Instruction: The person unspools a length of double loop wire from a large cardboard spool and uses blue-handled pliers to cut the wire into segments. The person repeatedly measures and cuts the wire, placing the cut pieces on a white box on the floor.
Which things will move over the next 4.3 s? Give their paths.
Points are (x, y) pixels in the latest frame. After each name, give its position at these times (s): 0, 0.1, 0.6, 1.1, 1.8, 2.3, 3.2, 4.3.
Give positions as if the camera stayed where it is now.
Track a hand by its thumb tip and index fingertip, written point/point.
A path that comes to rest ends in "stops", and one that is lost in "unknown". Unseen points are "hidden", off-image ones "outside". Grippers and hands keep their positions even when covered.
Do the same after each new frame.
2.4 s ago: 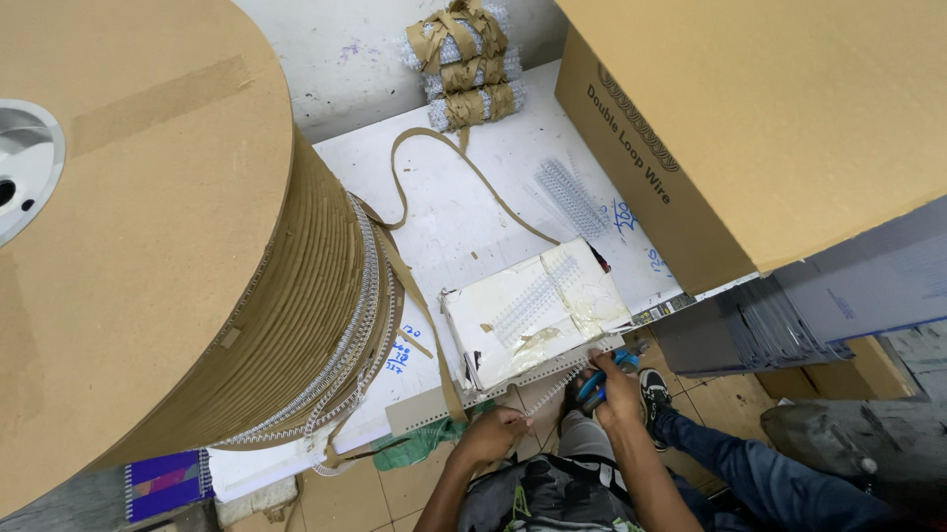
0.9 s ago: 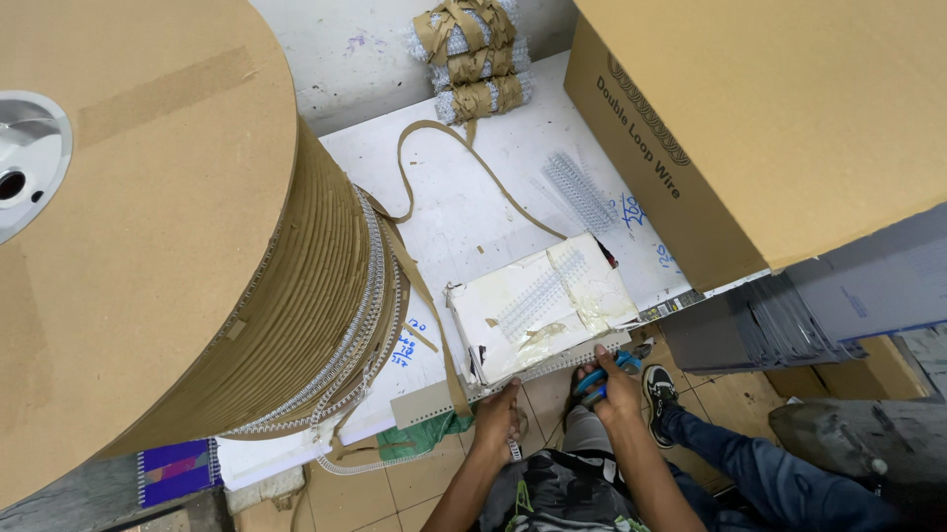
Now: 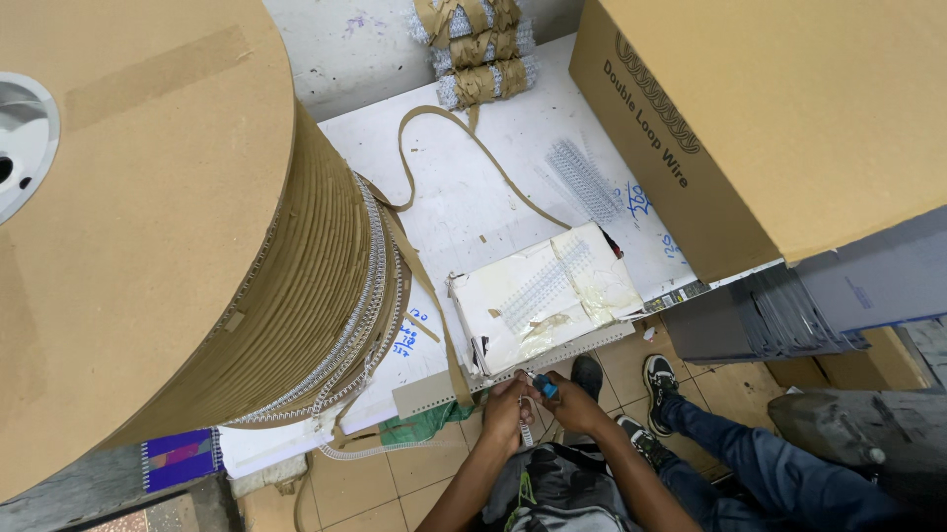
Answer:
blue-handled pliers: (545, 386) (543, 385) (597, 372) (621, 354) (628, 353) (664, 337) (572, 363) (632, 345)
long strand of double loop wire: (525, 429) (525, 429) (537, 423) (537, 421) (537, 418) (469, 430) (437, 448) (512, 413)
short white wire segment: hidden hidden (558, 367) (571, 353) (573, 352) (583, 354) hidden hidden
left hand: (526, 378)/(530, 381) (526, 379)/(528, 380) (538, 369)/(532, 374) (531, 369)/(529, 369) (533, 367)/(530, 366) (549, 375)/(554, 373) (545, 344)/(576, 359) (523, 370)/(521, 397)
right hand: (537, 396)/(537, 397) (539, 394)/(537, 392) (576, 364)/(577, 384) (609, 329)/(612, 341) (610, 329)/(614, 337) (637, 323)/(645, 330) (549, 388)/(552, 391) (607, 336)/(620, 344)

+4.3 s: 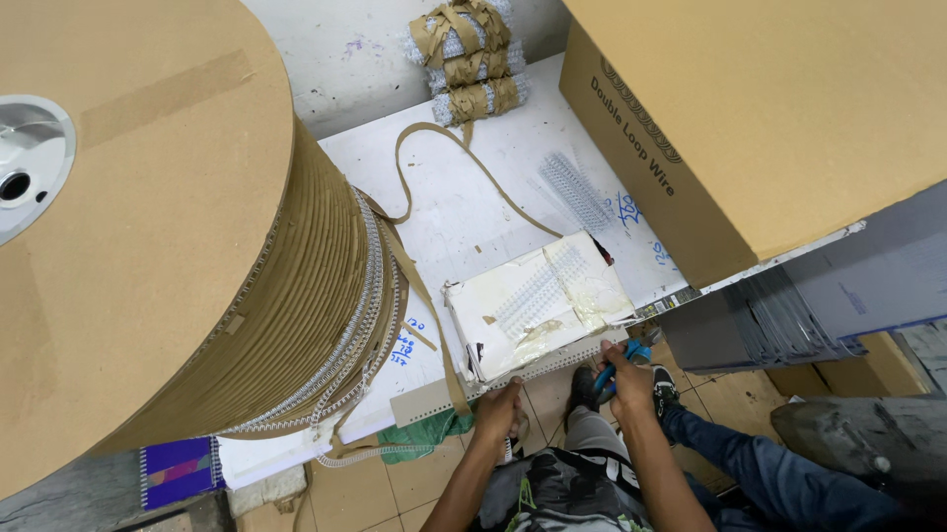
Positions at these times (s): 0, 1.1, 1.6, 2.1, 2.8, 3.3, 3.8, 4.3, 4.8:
blue-handled pliers: (627, 352) (544, 394) (619, 363) (620, 356) (657, 340) (606, 310) (560, 377) (631, 354) (622, 355)
long strand of double loop wire: (511, 421) (529, 436) (538, 432) (533, 430) (459, 446) (451, 434) (449, 457) (520, 408) (511, 426)
short white wire segment: hidden hidden (563, 360) (563, 360) (587, 359) (545, 330) hidden hidden hidden
left hand: (520, 378)/(519, 405) (525, 378)/(528, 392) (531, 379)/(530, 378) (529, 375)/(526, 375) (554, 386)/(554, 381) (528, 349)/(527, 335) (531, 350)/(554, 357) (547, 412)/(541, 423) (519, 376)/(517, 401)
right hand: (604, 344)/(616, 351) (530, 410)/(548, 417) (600, 345)/(600, 353) (598, 341)/(600, 342) (631, 330)/(633, 335) (587, 298)/(574, 298) (537, 403)/(541, 402) (606, 341)/(620, 346) (601, 343)/(612, 350)

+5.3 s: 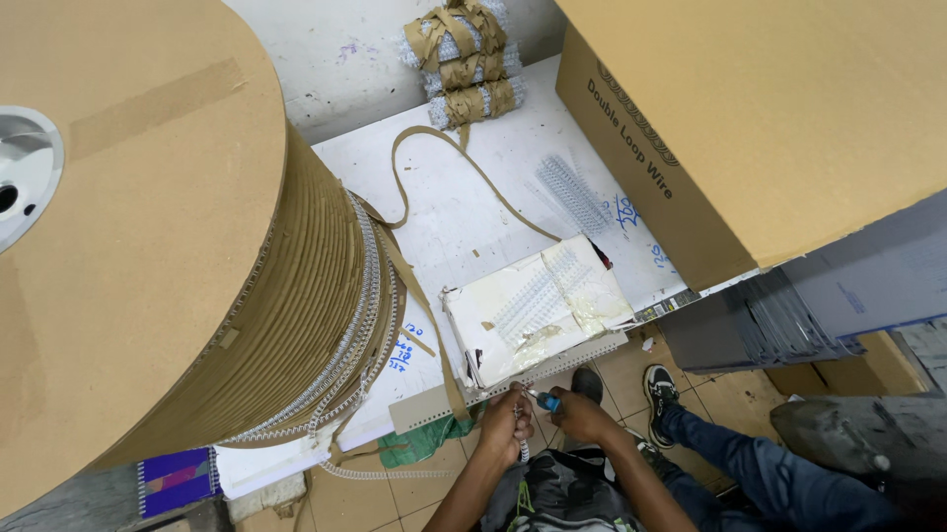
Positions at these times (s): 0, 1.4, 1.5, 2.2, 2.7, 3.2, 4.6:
blue-handled pliers: (546, 400) (616, 366) (616, 366) (637, 321) (586, 311) (582, 375) (549, 396)
long strand of double loop wire: (522, 443) (532, 438) (531, 439) (454, 450) (440, 472) (473, 473) (518, 449)
short white wire segment: hidden (563, 364) (563, 365) (565, 334) (531, 309) hidden hidden
left hand: (521, 388)/(522, 391) (534, 384)/(534, 383) (533, 385)/(530, 386) (530, 353)/(531, 344) (511, 343)/(512, 328) (549, 391)/(553, 416) (516, 394)/(522, 382)
right hand: (544, 418)/(545, 396) (603, 343)/(604, 354) (601, 344)/(604, 354) (615, 310)/(613, 312) (564, 309)/(557, 297) (555, 384)/(559, 377) (545, 412)/(541, 399)

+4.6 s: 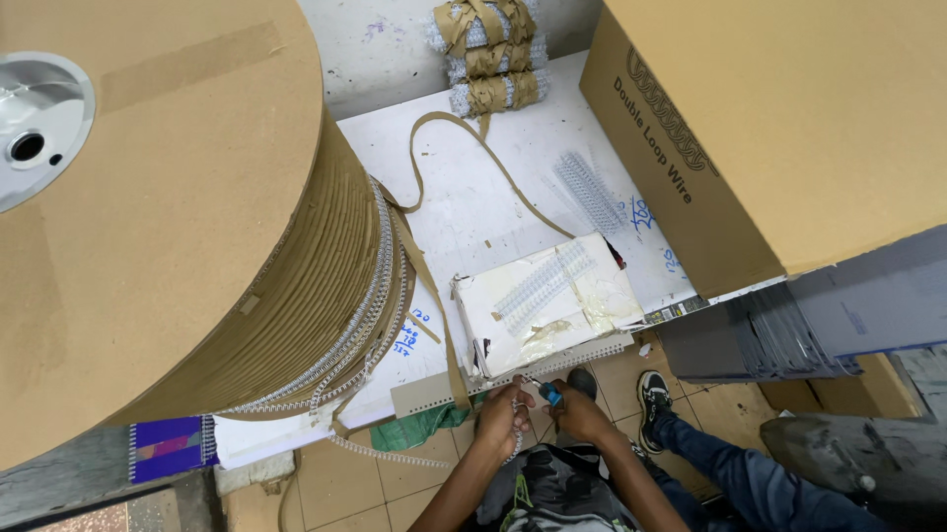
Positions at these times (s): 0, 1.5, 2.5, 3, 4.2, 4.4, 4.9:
blue-handled pliers: (549, 392) (616, 363) (604, 299) (570, 376) (633, 359) (623, 370) (608, 374)
long strand of double loop wire: (515, 442) (525, 434) (433, 441) (450, 464) (488, 427) (489, 429) (457, 440)
short white wire segment: hidden (564, 360) (536, 295) hidden hidden hidden hidden
left hand: (517, 387)/(524, 376) (530, 373)/(527, 372) (511, 317)/(510, 309) (548, 359)/(554, 355) (514, 376)/(515, 411) (515, 377)/(509, 403) (514, 379)/(525, 399)
right hand: (544, 407)/(540, 395) (602, 341)/(603, 347) (581, 291)/(575, 282) (545, 400)/(543, 398) (609, 347)/(622, 357) (603, 351)/(612, 372) (586, 363)/(582, 372)

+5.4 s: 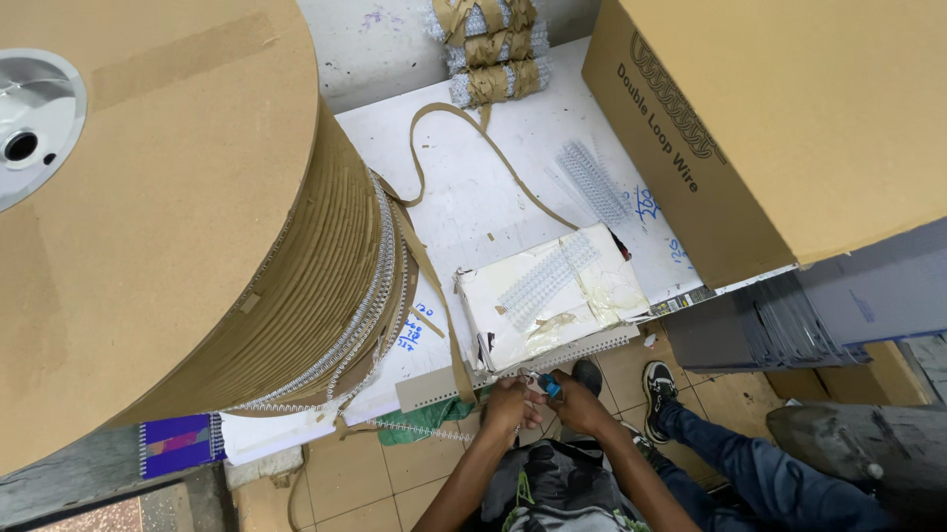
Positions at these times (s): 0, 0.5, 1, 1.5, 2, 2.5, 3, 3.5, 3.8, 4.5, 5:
blue-handled pliers: (549, 386) (560, 394) (631, 362) (617, 306) (498, 412) (443, 467) (361, 391) (357, 389) (361, 388) (363, 405) (363, 418)
long strand of double loop wire: (463, 439) (459, 443) (450, 445) (450, 418) (403, 454) (392, 480) (339, 401) (330, 414) stops
short white wire segment: hidden (542, 382) (577, 367) (547, 305) hidden hidden hidden hidden hidden hidden hidden
left hand: (520, 381)/(528, 382) (539, 366)/(540, 366) (542, 381)/(548, 378) (518, 329)/(521, 329) (444, 402)/(462, 400) (330, 397)/(308, 399) (337, 408)/(352, 406) (331, 421)/(328, 403) (329, 422)/(332, 408) (330, 425)/(337, 419) (320, 422)/(332, 418)
right hand: (545, 398)/(542, 389) (543, 404)/(551, 409) (615, 347)/(614, 353) (600, 292)/(594, 289) (474, 440)/(487, 420) (454, 491)/(456, 477) (356, 404)/(340, 383) (336, 406)/(336, 407) (342, 406)/(340, 408) (342, 413)/(341, 408) (348, 421)/(337, 416)

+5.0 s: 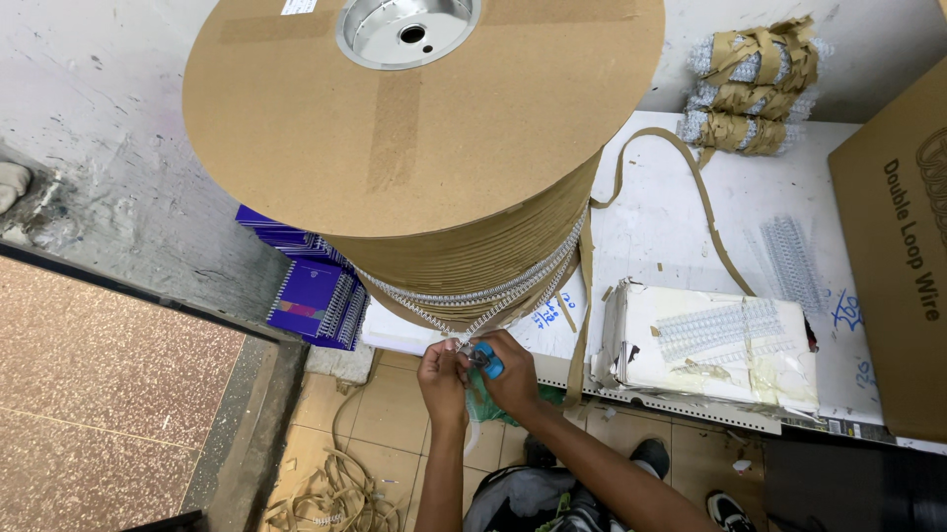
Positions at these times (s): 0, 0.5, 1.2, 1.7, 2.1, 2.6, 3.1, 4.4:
blue-handled pliers: (487, 358) (499, 356) (497, 359) (497, 359) (503, 351) (505, 343) (510, 340) (499, 348)
left hand: (448, 343)/(458, 346) (459, 352)/(470, 353) (460, 353)/(480, 359) (460, 351)/(471, 354) (466, 351)/(475, 350) (468, 354)/(474, 350) (473, 353)/(475, 342) (466, 357)/(468, 356)

